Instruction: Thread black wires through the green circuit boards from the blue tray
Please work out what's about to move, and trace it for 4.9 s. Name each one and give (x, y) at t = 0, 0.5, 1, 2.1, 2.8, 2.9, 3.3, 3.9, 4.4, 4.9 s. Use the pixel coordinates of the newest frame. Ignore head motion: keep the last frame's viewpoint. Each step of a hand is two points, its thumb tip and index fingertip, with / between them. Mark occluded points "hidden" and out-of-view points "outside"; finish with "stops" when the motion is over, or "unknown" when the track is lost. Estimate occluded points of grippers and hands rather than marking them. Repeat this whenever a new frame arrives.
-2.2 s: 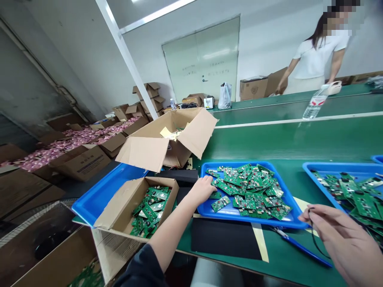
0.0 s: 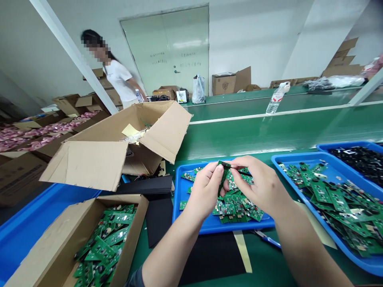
black flat wire: (238, 170) (240, 165) (241, 161) (263, 197) (311, 242) (287, 225) (293, 217) (288, 220) (247, 164) (277, 204)
green circuit board: (223, 175) (227, 171) (233, 171) hidden hidden hidden (227, 171) (233, 171) (238, 178) (235, 184)
left hand: (225, 165)/(231, 176) (232, 170)/(234, 189) (234, 178)/(240, 159) (225, 176)/(233, 166) (223, 173)/(227, 166) (223, 174)/(227, 165) (229, 183)/(232, 167) (236, 184)/(235, 161) (236, 180)/(243, 166) (237, 181)/(249, 177)
right hand: (234, 171)/(229, 168) (238, 170)/(224, 163) (244, 168)/(242, 169) (265, 141)/(264, 140) (239, 182)/(242, 202) (238, 181)/(242, 201) (235, 179)/(244, 196) (240, 171)/(244, 179) (244, 165)/(244, 171) (251, 167)/(246, 170)

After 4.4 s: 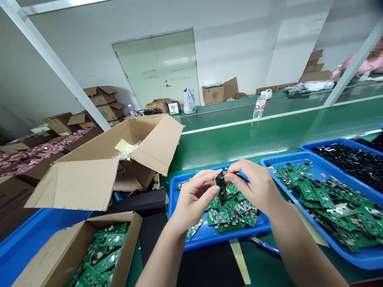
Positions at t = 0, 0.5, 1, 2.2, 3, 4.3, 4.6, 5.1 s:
black flat wire: (230, 172) (258, 209) (224, 171) (240, 190) (249, 207) (237, 184) (226, 187) (226, 181)
green circuit board: (221, 187) (219, 193) (217, 183) (221, 188) (219, 182) (212, 194) (207, 189) (208, 191)
left hand: (219, 189)/(225, 175) (221, 190)/(232, 184) (221, 193)/(224, 177) (207, 194)/(218, 183) (213, 190)/(219, 175) (212, 185)/(216, 178) (205, 179)/(202, 171) (207, 180)/(204, 173)
right hand: (227, 174)/(228, 179) (234, 174)/(229, 178) (236, 181)/(220, 179) (223, 194)/(225, 206) (221, 193)/(230, 211) (231, 179)/(236, 191) (219, 195)/(222, 188) (217, 190)/(222, 181)

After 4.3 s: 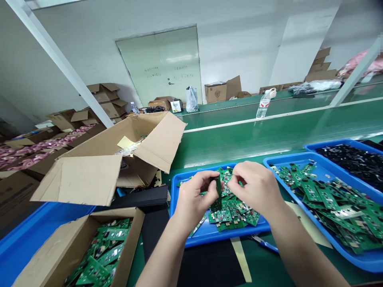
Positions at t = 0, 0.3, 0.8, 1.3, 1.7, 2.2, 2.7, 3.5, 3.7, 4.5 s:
black flat wire: (241, 183) (230, 185) (230, 178) (227, 174) (231, 171) (290, 176) (335, 185) (240, 161) (223, 160) (208, 170)
green circuit board: (216, 192) (212, 186) (212, 188) (213, 184) (214, 179) (284, 173) hidden hidden hidden hidden
green circuit board: hidden hidden hidden hidden hidden hidden hidden (215, 180) (210, 175) (196, 175)
left hand: (216, 183)/(220, 176) (209, 176)/(206, 169) (212, 178)/(208, 171) (208, 177)/(209, 170) (205, 172)/(204, 170) (232, 197)/(231, 180) (241, 213)/(237, 205) (216, 179)/(210, 193) (209, 179)/(210, 179) (207, 175)/(201, 182)
right hand: (235, 177)/(240, 189) (223, 193)/(226, 186) (221, 188)/(226, 179) (220, 186)/(224, 176) (222, 183)/(229, 173) (283, 181)/(288, 177) (321, 189)/(327, 186) (231, 172)/(236, 164) (216, 174)/(220, 164) (211, 188)/(205, 172)

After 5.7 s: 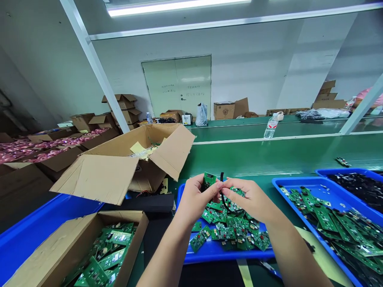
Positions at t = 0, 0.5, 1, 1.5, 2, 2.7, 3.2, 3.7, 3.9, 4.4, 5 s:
black flat wire: (223, 191) (240, 183) (237, 191) (241, 195) (241, 193) (236, 179) (233, 172) (240, 174) (240, 172) (221, 165) (230, 173)
green circuit board: (210, 182) (202, 177) (222, 194) (223, 195) (223, 195) (232, 192) (224, 186) (232, 186) (226, 188) (218, 180) (230, 198)
left hand: (225, 183)/(218, 190) (215, 177)/(215, 177) (228, 187)/(236, 179) (227, 184)/(237, 179) (228, 182)/(237, 179) (234, 185)/(236, 206) (225, 180)/(230, 193) (232, 193)/(238, 177) (232, 193)/(230, 172) (222, 184)/(220, 172) (240, 196)/(234, 186)
right hand: (223, 189)/(219, 196) (246, 191)/(251, 203) (235, 192)/(240, 206) (236, 191)/(241, 206) (237, 191)/(245, 206) (241, 182)/(232, 176) (244, 187)/(264, 148) (240, 183)/(234, 183) (242, 180)/(236, 169) (252, 181)/(244, 176) (236, 188)/(231, 183)

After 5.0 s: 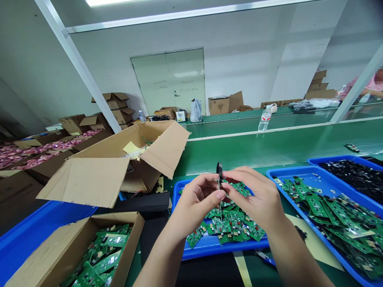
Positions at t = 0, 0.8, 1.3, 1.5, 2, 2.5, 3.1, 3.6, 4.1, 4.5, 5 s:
black flat wire: (220, 169) (234, 165) (238, 175) (232, 204) (249, 216) (257, 217) (229, 184) (230, 179) stops
green circuit board: (220, 195) (224, 191) (217, 182) (210, 181) (213, 182) (223, 193) (225, 189) (224, 195) (221, 183) (225, 187) (226, 199)
left hand: (229, 193)/(225, 182) (233, 196)/(221, 184) (225, 190)/(213, 177) (218, 189)/(212, 177) (215, 187)/(215, 177) (228, 209)/(224, 186) (229, 205)/(227, 183) (222, 197)/(224, 175) (222, 186)/(216, 167) (226, 193)/(223, 175) (227, 199)/(232, 197)
right hand: (226, 184)/(221, 180) (229, 181)/(226, 186) (236, 196)/(223, 189) (251, 178)/(245, 181) (229, 196)/(230, 211) (224, 197)/(233, 206) (232, 180)/(231, 187) (235, 182)/(230, 186) (230, 190)/(230, 198) (234, 179)/(233, 186) (238, 181)/(231, 181)

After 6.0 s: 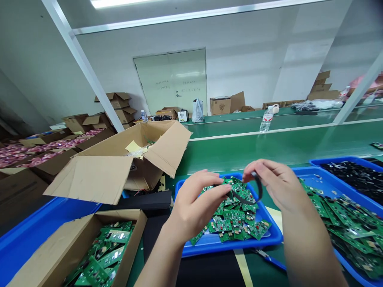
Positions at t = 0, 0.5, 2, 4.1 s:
black flat wire: (251, 199) (250, 221) (226, 188) (233, 185)
green circuit board: (228, 194) hidden (220, 189) (211, 183)
left hand: (220, 199)/(233, 190) (216, 193)/(226, 192) (226, 193)/(236, 185) (204, 175)/(200, 173)
right hand: (255, 165)/(249, 177) (234, 204)/(235, 220) (230, 191)/(236, 202) (223, 199)/(229, 189)

